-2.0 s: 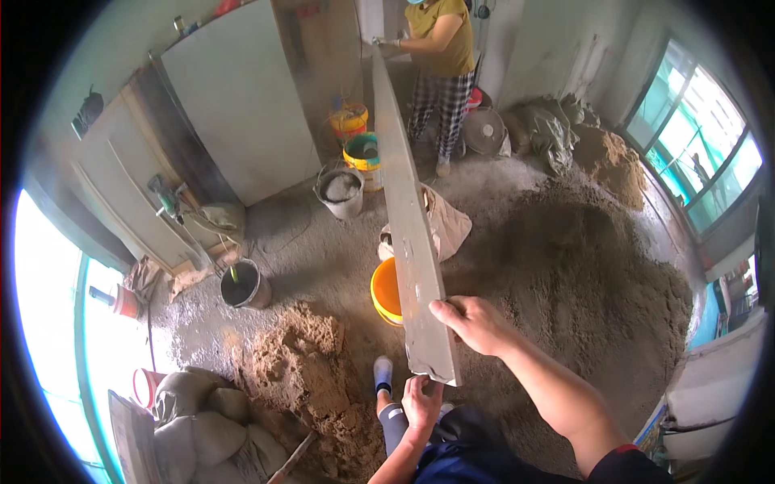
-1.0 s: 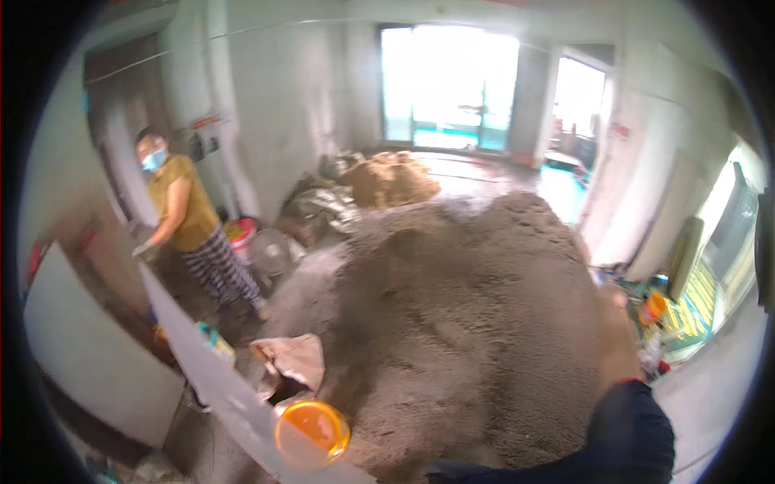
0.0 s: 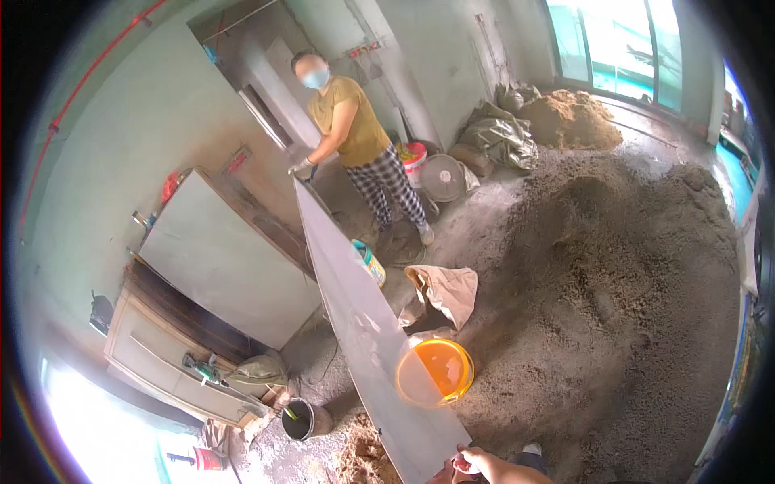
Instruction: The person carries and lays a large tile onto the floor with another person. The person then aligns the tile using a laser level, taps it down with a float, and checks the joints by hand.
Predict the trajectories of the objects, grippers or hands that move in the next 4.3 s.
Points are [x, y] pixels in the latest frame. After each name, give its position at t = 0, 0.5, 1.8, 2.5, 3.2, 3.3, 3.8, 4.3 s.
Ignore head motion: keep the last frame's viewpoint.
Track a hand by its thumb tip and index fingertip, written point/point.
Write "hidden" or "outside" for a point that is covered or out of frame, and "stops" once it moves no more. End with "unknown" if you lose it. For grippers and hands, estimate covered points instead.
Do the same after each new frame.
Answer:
large light grey tile: [373, 339] [378, 347] [363, 349] [356, 350] [343, 358] [339, 352] [380, 334] [464, 320]
left hand: [442, 468]/[432, 472] [435, 463]/[428, 468] [422, 473]/[420, 478] [417, 479]/outside outside outside [369, 443]/[378, 445] [440, 417]/[445, 420]
right hand: [455, 448]/[456, 455] [458, 442]/[460, 450] [456, 444]/[458, 456] [454, 446]/[455, 456] [444, 460]/[444, 466] [445, 460]/[443, 465] [461, 455]/[455, 463] [491, 439]/[489, 446]

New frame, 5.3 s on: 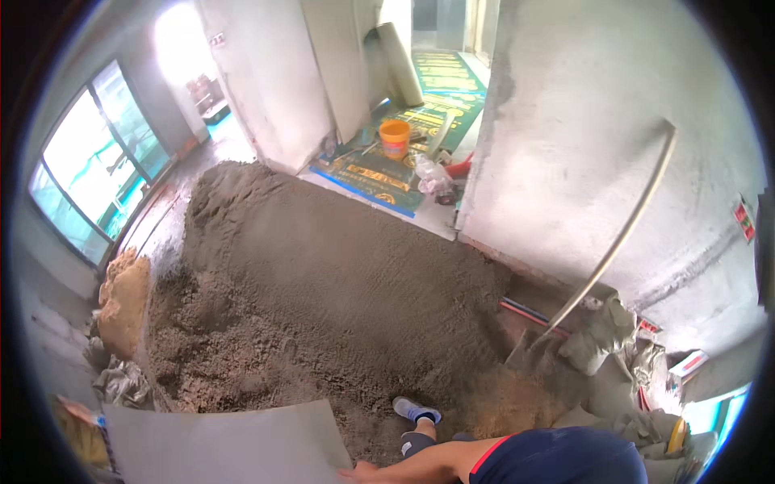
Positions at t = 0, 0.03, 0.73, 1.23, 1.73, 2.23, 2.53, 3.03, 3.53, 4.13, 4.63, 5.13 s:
large light grey tile: [218, 450] [222, 447] [200, 379] [205, 336] [239, 301] [305, 274] [343, 271] [359, 267] [363, 261] [367, 259] stops
left hand: outside outside [319, 471]/[329, 466] [298, 455]/[308, 452] [319, 421]/[329, 419] [365, 397]/[374, 386] [395, 375]/[403, 363] [406, 354]/[414, 349] [410, 351]/[416, 344] [412, 346]/[418, 339] [413, 344]/[419, 336] [414, 342]/[422, 334]
right hand: [337, 471]/[355, 469] [336, 467]/[355, 466] [325, 390]/[337, 404] [318, 363]/[324, 375] [350, 330]/[355, 342] [409, 306]/[412, 318] [436, 299]/[436, 306] [446, 289]/[446, 296] [448, 288]/[448, 296] [449, 282]/[449, 289] stops

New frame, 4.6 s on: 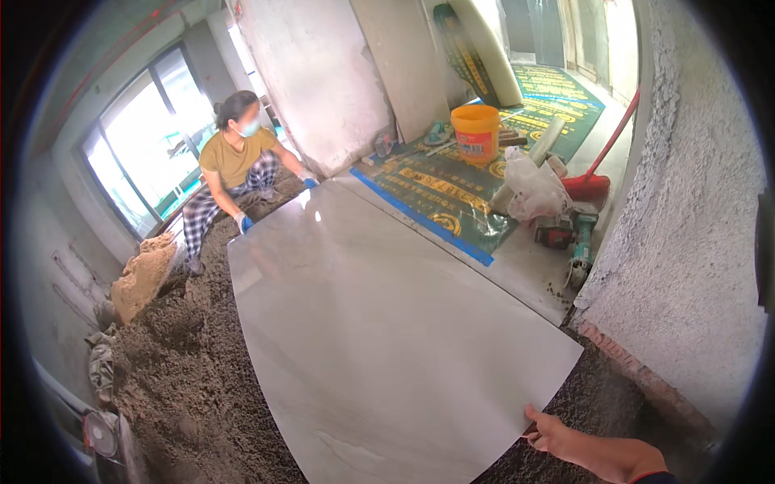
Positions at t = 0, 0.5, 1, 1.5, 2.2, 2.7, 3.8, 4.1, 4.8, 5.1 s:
large light grey tile: [378, 329] [380, 335] [389, 330] [386, 331] [391, 328] [390, 325] [383, 317] [362, 326] [368, 305] [368, 305]
right hand: [528, 407]/[523, 417] [528, 406]/[523, 416] [518, 410]/[514, 425] [527, 408]/[516, 422] [533, 410]/[521, 428] [531, 412]/[520, 430] [515, 438]/[539, 424] [524, 430]/[545, 421] outside unknown

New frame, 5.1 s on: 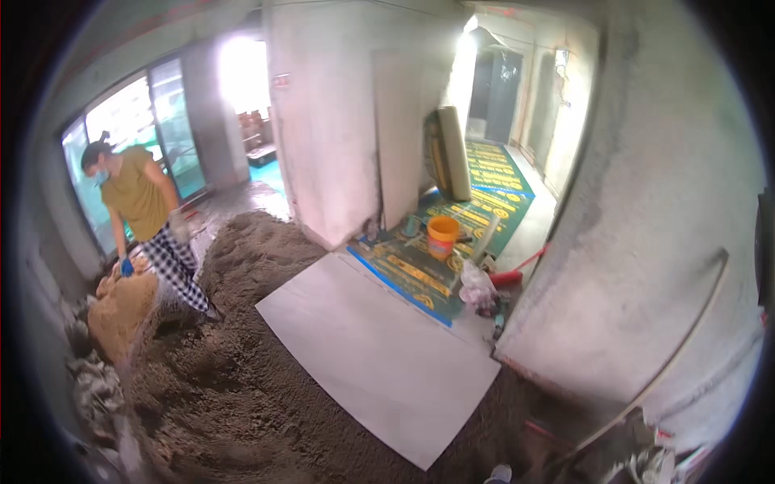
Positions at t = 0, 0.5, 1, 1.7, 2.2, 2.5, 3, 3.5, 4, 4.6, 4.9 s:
left hand: outside outside outside outside outside/[225, 483] [186, 427]/[188, 434] [215, 385]/[210, 390] [263, 320]/[259, 319] [327, 313]/[325, 313] [347, 292]/[345, 294] [347, 278]/[344, 279]
right hand: outside outside outside outside outside [328, 402]/[334, 405] outside [352, 400]/[356, 408] [378, 346]/[380, 347] [388, 339]/[388, 339] [387, 346]/[388, 348]

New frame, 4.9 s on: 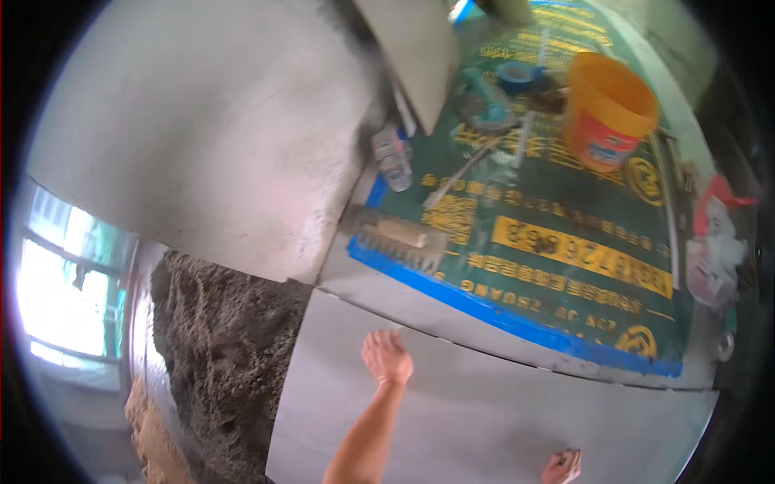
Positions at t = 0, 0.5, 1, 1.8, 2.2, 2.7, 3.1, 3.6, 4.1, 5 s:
red and grey laser level: [392, 157] [392, 157] [392, 157] [370, 163] [333, 268] stops
left hand: [394, 333]/[389, 336] [402, 307]/[397, 306] [398, 309]/[391, 312] [407, 304]/[403, 303] [407, 295]/[401, 288] [422, 302]/[417, 282] [426, 301]/[415, 276] [419, 296]/[402, 270] [425, 302]/[405, 282] [410, 301]/[400, 306]
right hand: [558, 452]/[560, 453] [565, 462]/[574, 456] [523, 181]/[530, 160] [374, 179]/[392, 160] [357, 283]/[343, 247] [356, 282]/[353, 243] [357, 280]/[354, 236] [364, 280]/[354, 234] [364, 283]/[352, 238] [533, 265]/[553, 244]

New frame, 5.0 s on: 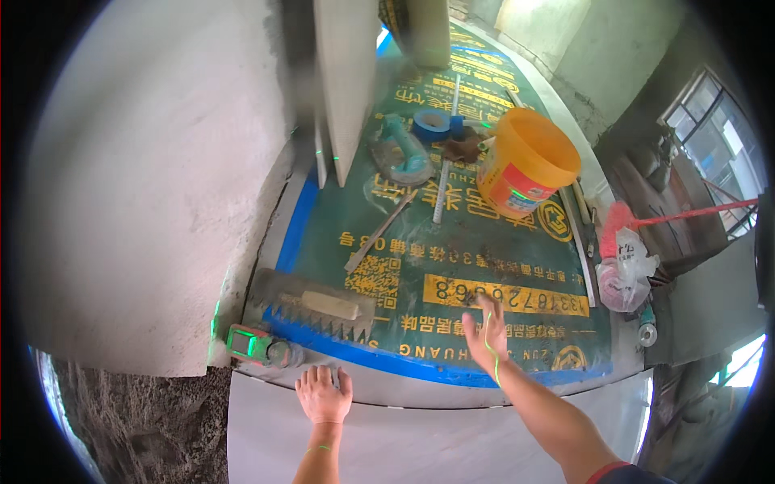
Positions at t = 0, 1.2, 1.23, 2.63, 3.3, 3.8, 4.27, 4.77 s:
brown rag: [463, 146] [463, 146] [463, 146] [662, 382] hidden hidden hidden hidden
left hand: [340, 371]/[330, 377] [427, 297]/[392, 283] [428, 299]/[392, 284] [416, 302]/[380, 283] outside outside outside outside
right hand: [465, 317]/[482, 294] [471, 313]/[477, 291] [471, 306]/[478, 283] [681, 416]/[689, 404] unknown

